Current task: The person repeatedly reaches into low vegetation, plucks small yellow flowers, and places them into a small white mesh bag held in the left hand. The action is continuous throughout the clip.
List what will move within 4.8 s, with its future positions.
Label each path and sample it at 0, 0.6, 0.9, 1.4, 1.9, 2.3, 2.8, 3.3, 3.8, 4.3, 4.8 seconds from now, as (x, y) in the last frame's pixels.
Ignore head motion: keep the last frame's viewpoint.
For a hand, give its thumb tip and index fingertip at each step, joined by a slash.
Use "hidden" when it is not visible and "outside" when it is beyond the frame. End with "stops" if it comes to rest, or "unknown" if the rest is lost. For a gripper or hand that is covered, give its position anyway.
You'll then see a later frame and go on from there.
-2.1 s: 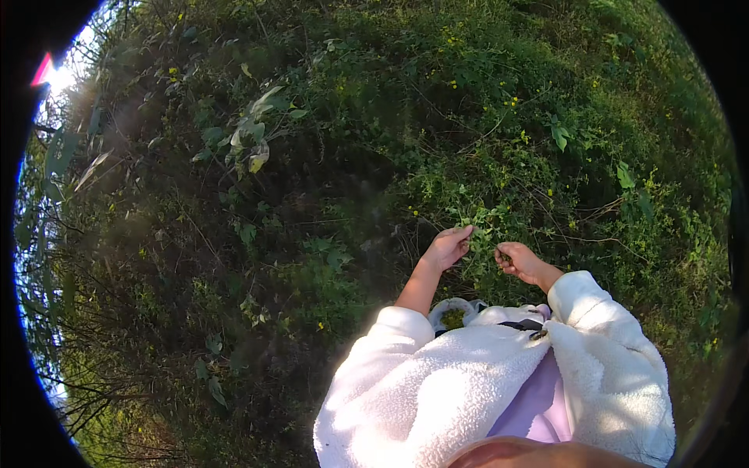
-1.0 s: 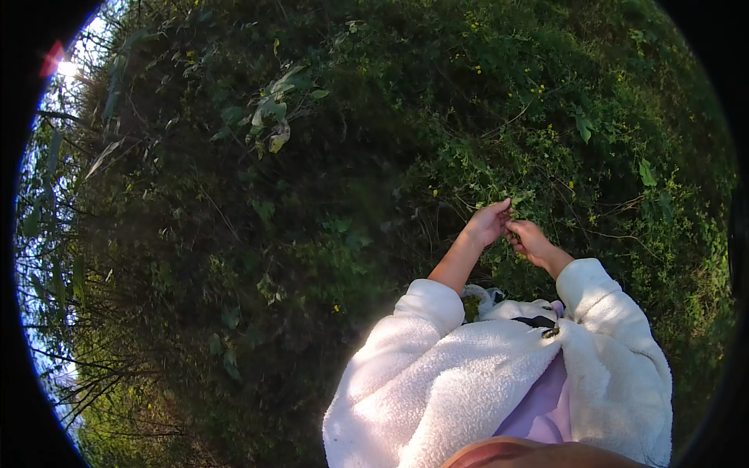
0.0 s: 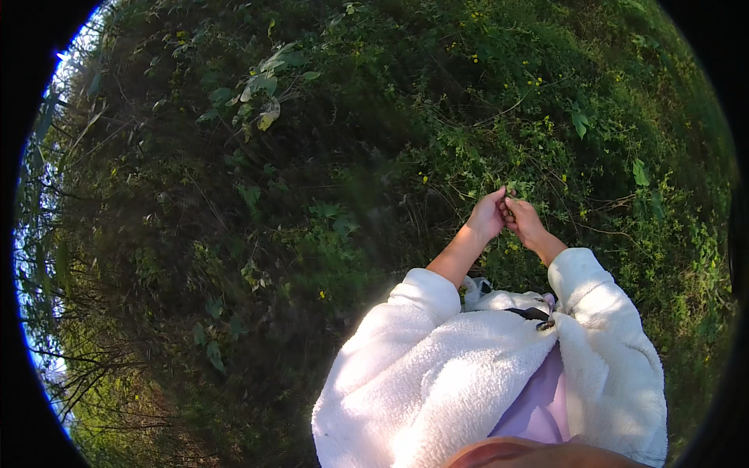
handful of yellow flower buds: hidden (527, 237) (528, 210) (515, 200) (499, 190) (499, 216) (499, 178) (501, 194) (502, 209) (475, 223) (476, 230)
leafy flowering stem: (510, 191) (477, 178) (469, 174) (470, 174) (483, 165) (453, 173) (452, 167) (463, 171) (467, 178) (463, 192) (466, 194)
left hand: (501, 188)/(511, 192) (464, 181)/(470, 182) (455, 178)/(460, 180) (456, 181)/(464, 180) (488, 162)/(491, 169) (439, 170)/(446, 169) (440, 160)/(448, 161) (459, 170)/(462, 173) (456, 174)/(458, 176) (464, 200)/(467, 203) (465, 198)/(467, 205)
right hand: (507, 198)/(503, 206) (524, 226)/(520, 232) (526, 196)/(518, 200) (499, 181)/(496, 181) (497, 178)/(491, 188) (492, 201)/(491, 212) (493, 166)/(488, 173) (470, 183)/(474, 198) (496, 189)/(495, 210) (469, 210)/(468, 222) (473, 215)/(466, 226)

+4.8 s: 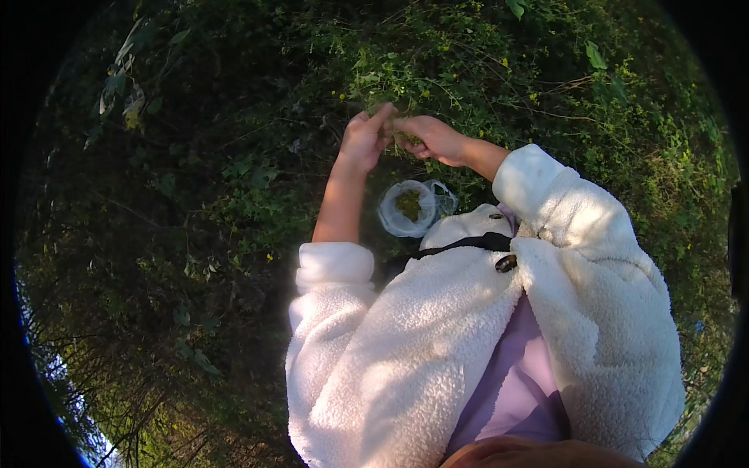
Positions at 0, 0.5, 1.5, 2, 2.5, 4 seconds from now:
handful of yellow flower buds: (410, 140) (435, 133) (438, 174) (439, 191) hidden hidden
leafy flowering stem: (386, 101) (380, 94) (404, 80) (381, 92) (372, 112) (413, 114)
left hand: (387, 106)/(391, 113) (370, 107)/(374, 112) (392, 91)/(400, 93) (371, 98)/(378, 99) (372, 114)/(378, 112) (415, 135)/(413, 132)
right hand: (401, 124)/(396, 139) (424, 117)/(426, 131) (404, 101)/(405, 115) (426, 183)/(422, 191) (404, 201)/(408, 201) (422, 138)/(424, 145)

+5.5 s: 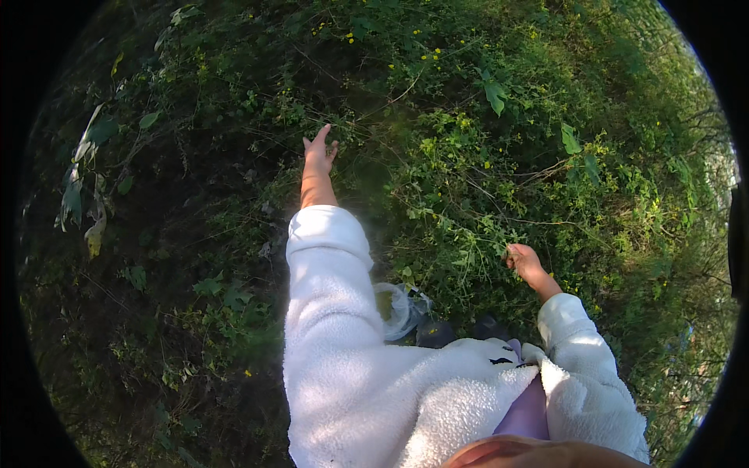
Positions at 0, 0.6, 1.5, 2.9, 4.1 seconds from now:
thin flowering stem: hidden (333, 157) (357, 218) (383, 218) (367, 229)
left hand: (329, 129)/(306, 137) (329, 171)/(332, 159) (359, 228)/(354, 225) (367, 218)/(379, 221) (360, 218)/(363, 219)
right hand: (509, 244)/(506, 257) (525, 238)/(522, 250) (355, 216)/(348, 223) (376, 231)/(375, 244) (396, 256)/(393, 268)

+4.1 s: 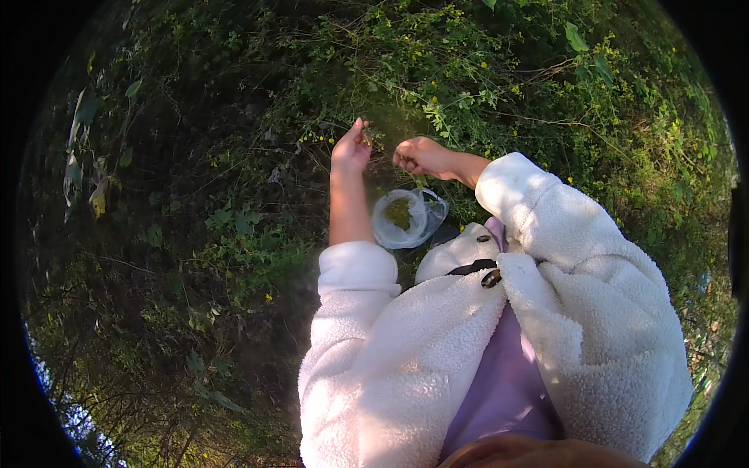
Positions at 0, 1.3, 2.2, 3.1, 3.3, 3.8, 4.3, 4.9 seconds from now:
thin flowering stem: (365, 129) (370, 125) (358, 132) (314, 172) (317, 171) (339, 161) (356, 130) (357, 139)
left hand: (356, 119)/(360, 120) (395, 126)/(389, 129) (347, 129)/(354, 131) (304, 174)/(310, 173) (309, 170)/(315, 169) (332, 163)/(337, 166) (356, 132)/(358, 133) (354, 134)/(356, 135)
right hand: (397, 150)/(395, 162) (343, 107)/(348, 122) (367, 139)/(369, 152) (364, 129)/(358, 136) (362, 121)/(358, 131) (354, 134)/(362, 144) (367, 130)/(373, 138) (367, 142)/(374, 152)

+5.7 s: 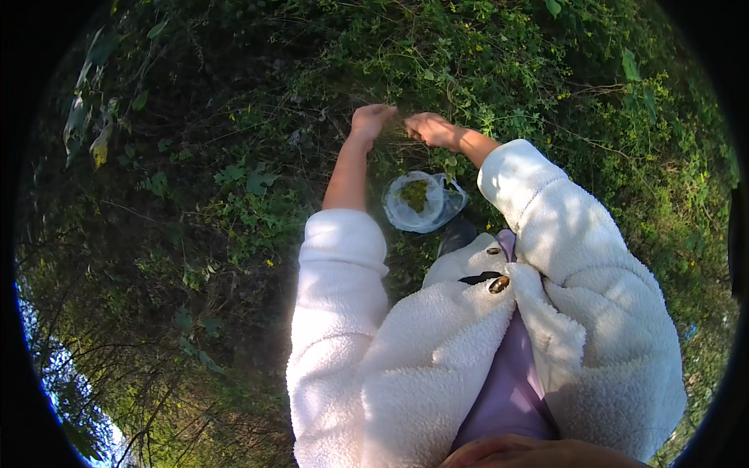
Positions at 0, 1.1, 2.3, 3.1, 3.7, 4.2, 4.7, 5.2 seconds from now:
thin flowering stem: (396, 112) (388, 113) (376, 120) (387, 111) (405, 92) (376, 144) (376, 150) (379, 96)
left hand: (394, 110)/(392, 113) (387, 105)/(389, 106) (371, 105)/(375, 107) (386, 111)/(390, 114) (404, 90)/(406, 95) (367, 143)/(374, 140) (366, 149)/(374, 149) (365, 89)/(372, 93)
right hand: (406, 122)/(410, 135) (410, 144)/(412, 159) (410, 135)/(408, 146) (371, 75)/(378, 82) (393, 119)/(383, 119) (378, 180)/(376, 190) (393, 182)/(399, 199) (398, 167)/(404, 185)

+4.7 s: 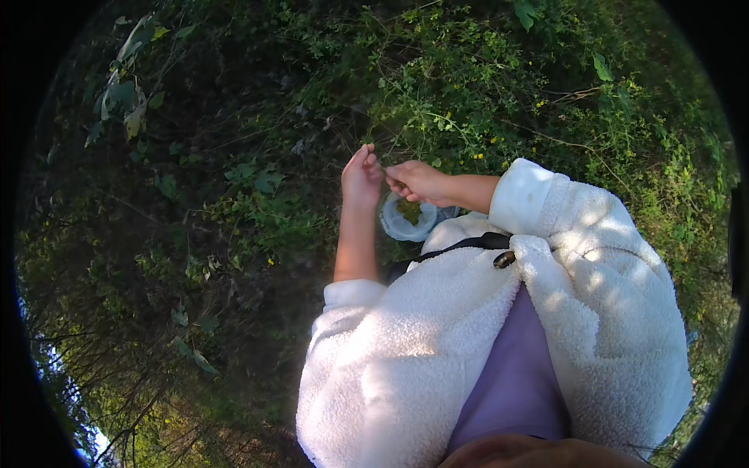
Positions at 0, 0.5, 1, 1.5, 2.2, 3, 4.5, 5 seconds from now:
handful of yellow flower buds: hidden hidden hidden (432, 187) (439, 198) (429, 217) hidden hidden
thin flowering stem: (373, 147) (377, 103) (358, 144) (367, 151) (372, 145) (309, 179) (313, 220) (291, 208)
left hand: (364, 146)/(372, 147) (365, 96)/(370, 100) (347, 145)/(353, 144) (357, 147)/(359, 148) (352, 140)/(359, 138) (278, 179)/(285, 180) (300, 232)/(305, 232) (283, 228)/(292, 237)
right hand: (387, 172)/(392, 187) (392, 159)/(397, 175) (391, 187)/(402, 204) (421, 168)/(418, 183) (427, 180)/(429, 197) (413, 205)/(425, 218) (467, 91)/(465, 89) (361, 101)/(360, 106)

